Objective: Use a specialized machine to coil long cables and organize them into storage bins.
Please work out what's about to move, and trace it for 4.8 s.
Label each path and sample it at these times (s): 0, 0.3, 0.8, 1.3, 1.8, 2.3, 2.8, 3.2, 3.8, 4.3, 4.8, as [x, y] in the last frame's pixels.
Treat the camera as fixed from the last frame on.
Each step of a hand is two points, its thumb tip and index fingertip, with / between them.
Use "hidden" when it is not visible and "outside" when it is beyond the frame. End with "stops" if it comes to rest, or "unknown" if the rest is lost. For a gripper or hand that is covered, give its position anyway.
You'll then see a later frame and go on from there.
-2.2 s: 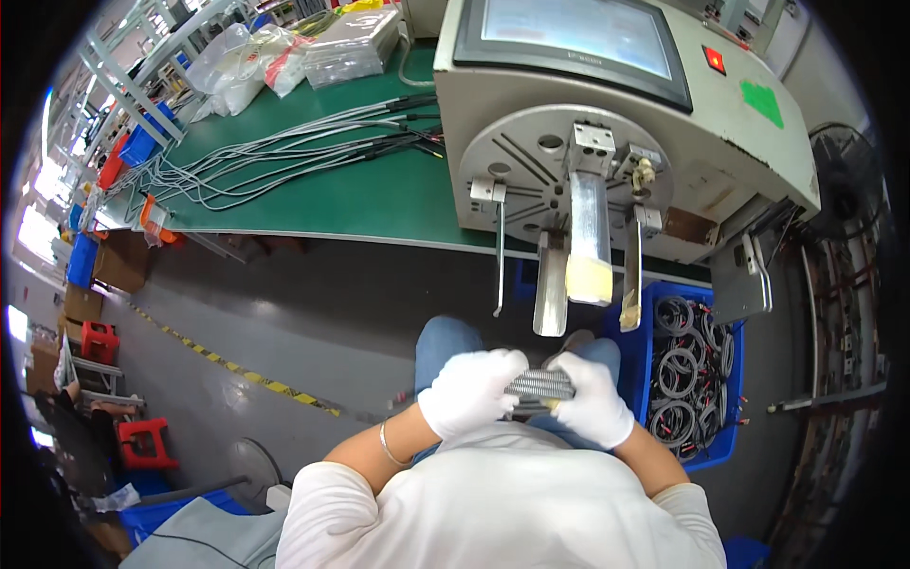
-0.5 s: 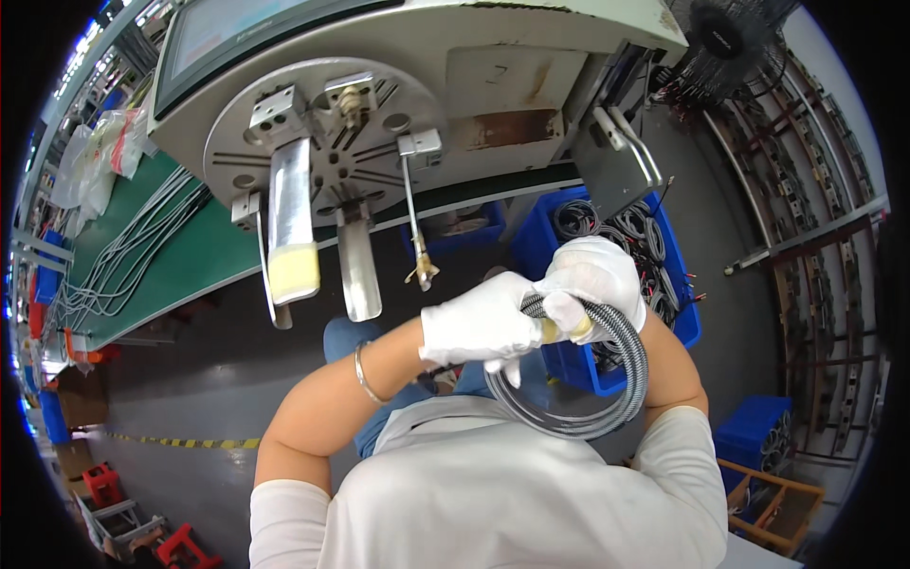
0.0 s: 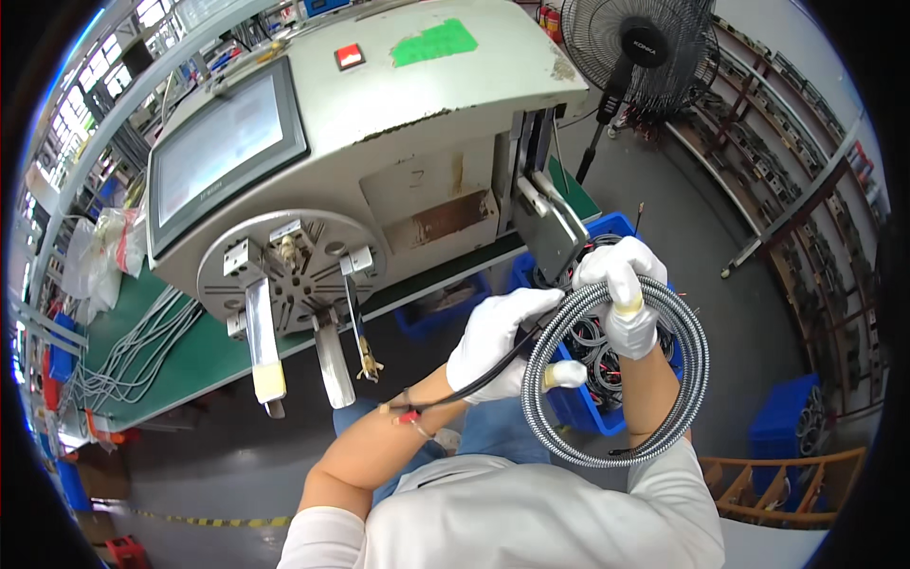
grey braided cable with red and black plugs: [614, 373] [576, 231] [558, 191] [589, 305] [542, 353] [487, 372] [483, 364] [485, 365] [483, 352] [487, 359] [497, 363]
left hand: [576, 376]/[564, 288] [533, 195]/[530, 190] [520, 179]/[515, 172] [506, 268]/[509, 238] [530, 392]/[514, 331] [472, 405]/[462, 391] [471, 408]/[463, 400] [468, 411]/[466, 397] [477, 377]/[471, 380] [492, 389]/[481, 385] [507, 382]/[481, 377]
right hand: [611, 258]/[595, 273] [575, 170]/[569, 180] [535, 176]/[537, 168] [595, 210]/[587, 183] [563, 332]/[555, 308] [502, 376]/[512, 356] [495, 374]/[507, 351] [491, 370]/[505, 348] [490, 347]/[502, 336] [510, 347]/[513, 333] [507, 373]/[511, 356]

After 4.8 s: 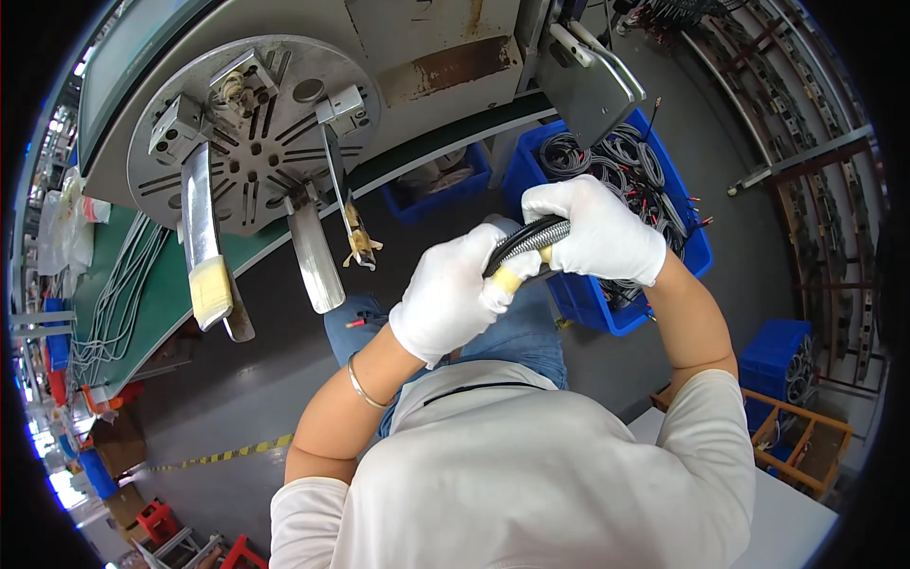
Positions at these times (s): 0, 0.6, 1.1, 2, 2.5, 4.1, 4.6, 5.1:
grey braided cable with red and black plugs: [526, 245] [634, 253] [695, 62] [561, 6] [593, 18] hidden hidden hidden
grey braided cable with red and black plugs: hidden hidden hidden hidden hidden [139, 303] [148, 302] [80, 343]
left hand: [541, 270]/[505, 262] [643, 290]/[605, 243] [656, 176]/[619, 127] [534, 15]/[531, 30] [549, 22]/[544, 25] [166, 270]/[161, 268] [172, 254]/[170, 256] [46, 211]/[55, 207]
right hand: [540, 258]/[543, 236] [650, 257]/[656, 230] [757, 73]/[751, 103] outside/[577, 12] [622, 4]/[624, 6] [578, 304]/[575, 305] [569, 286]/[569, 291] [569, 293]/[570, 291]

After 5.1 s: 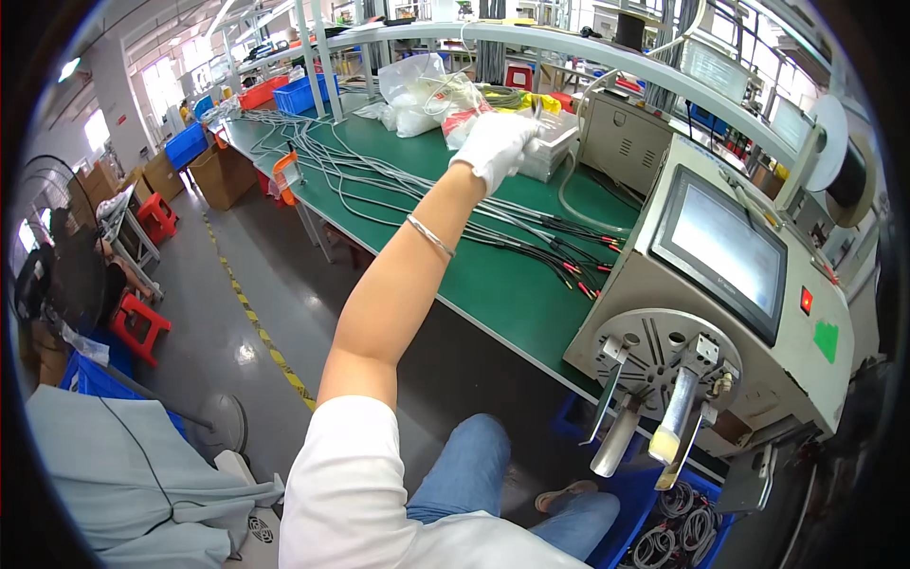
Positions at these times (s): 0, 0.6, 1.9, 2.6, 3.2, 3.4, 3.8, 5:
grey braided cable with red and black plugs: [412, 192] [519, 329] [648, 354] [554, 350] [629, 384] [625, 393] [625, 403] [654, 406]
left hand: [536, 128]/[541, 140] [690, 463]/[729, 454] [646, 367]/[643, 351] [515, 349]/[517, 345] [514, 371]/[517, 367] [511, 385]/[510, 380] [509, 391]/[511, 386] [611, 409]/[622, 363]
right hand: outside [589, 568]/outside [701, 401]/[714, 402] [748, 433]/[750, 427] unknown

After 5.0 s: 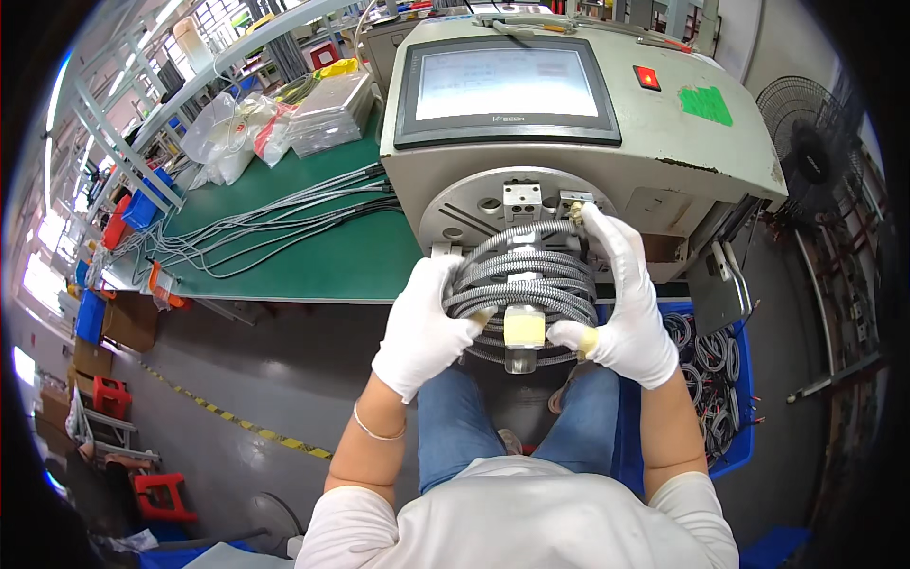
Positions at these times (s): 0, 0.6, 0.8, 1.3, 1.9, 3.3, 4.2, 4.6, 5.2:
grey braided cable with red and black plugs: [520, 284] [542, 429] [563, 412] [572, 402] [624, 418] [723, 223] [722, 376] [664, 389] [628, 390]
left hand: [486, 310]/[468, 261] [516, 432]/[515, 420] [547, 421]/[531, 416] [555, 405]/[550, 389] [605, 429]/[598, 424] [713, 233]/[709, 228] [700, 367]/[712, 318] [647, 424]/[669, 347] [622, 398]/[617, 384]
right hand: [549, 333]/[593, 212] [557, 437]/[550, 402] [587, 402]/[584, 382] [574, 378]/[579, 373] [657, 432]/[630, 394] [717, 238]/[719, 230] [765, 313]/[764, 303] [696, 371]/[698, 356] [647, 392]/[646, 368]

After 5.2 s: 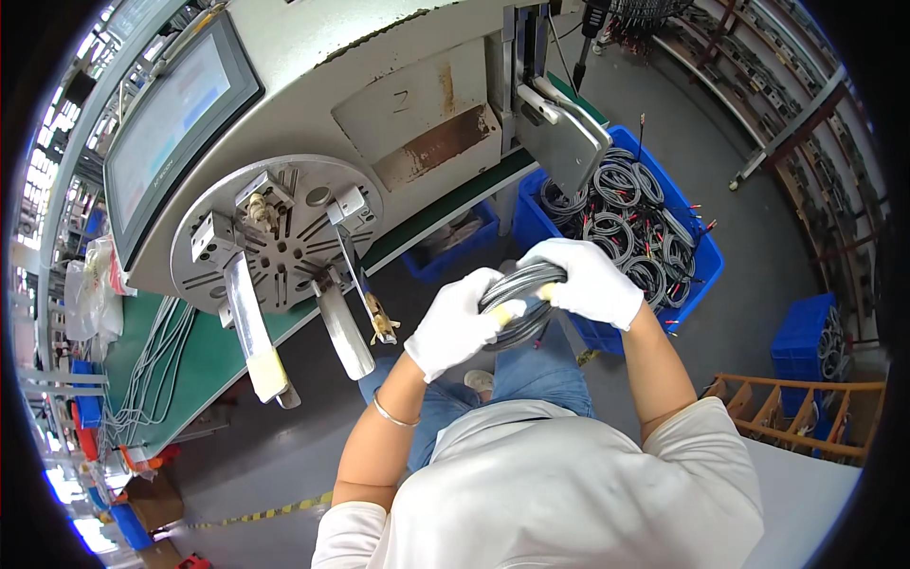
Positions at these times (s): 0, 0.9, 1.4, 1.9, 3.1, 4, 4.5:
grey braided cable with red and black plugs: [520, 302] [495, 326] [492, 326] [512, 315] [522, 49] [526, 55] [613, 256]
left hand: [517, 315]/[507, 300] [507, 320]/[488, 322] [503, 339]/[492, 339] [526, 327]/[517, 336] [511, 77]/[509, 85] [507, 75]/[505, 88] [565, 309]/[545, 286]
right hand: [544, 292]/[526, 267] [511, 316]/[515, 299] [506, 327]/[510, 306] [500, 291]/[508, 279] [549, 33]/[547, 57] [544, 38]/[539, 56] [654, 256]/[647, 248]

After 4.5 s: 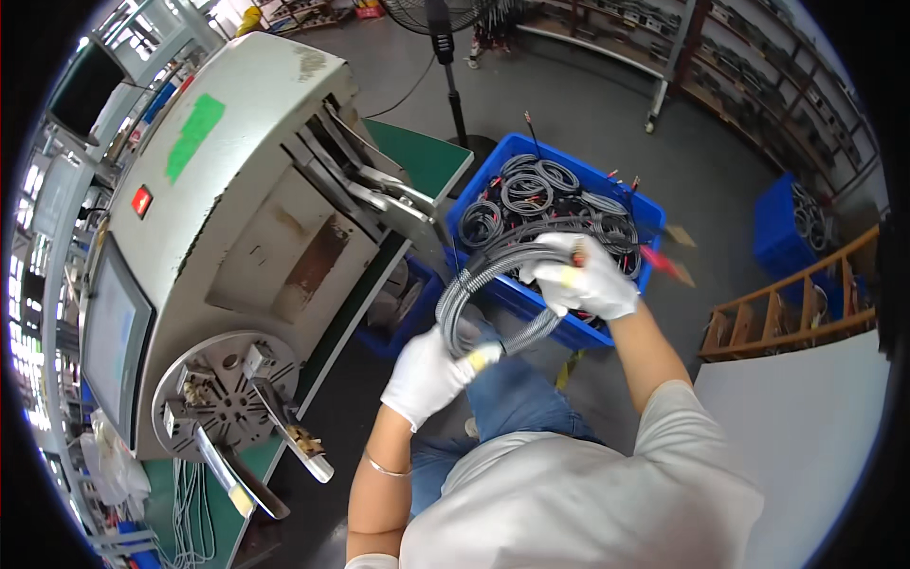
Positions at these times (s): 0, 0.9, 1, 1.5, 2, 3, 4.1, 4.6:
grey braided cable with red and black plugs: hidden hidden hidden [216, 508] [232, 522] [217, 515] [215, 441] [225, 427]
left hand: [488, 357]/[466, 341] [250, 474]/[236, 475] [232, 461]/[220, 467] [214, 447]/[213, 453] [195, 469]/[204, 473] [306, 507]/[299, 486] [207, 476]/[191, 467] [222, 459]/[211, 452]
right hand: [542, 278]/[535, 272] [552, 353]/[557, 348] [565, 342]/[566, 338] [512, 338]/[516, 337] [507, 333]/[511, 335] [423, 387]/[396, 361] [310, 410]/[305, 417] [296, 384]/[287, 381]

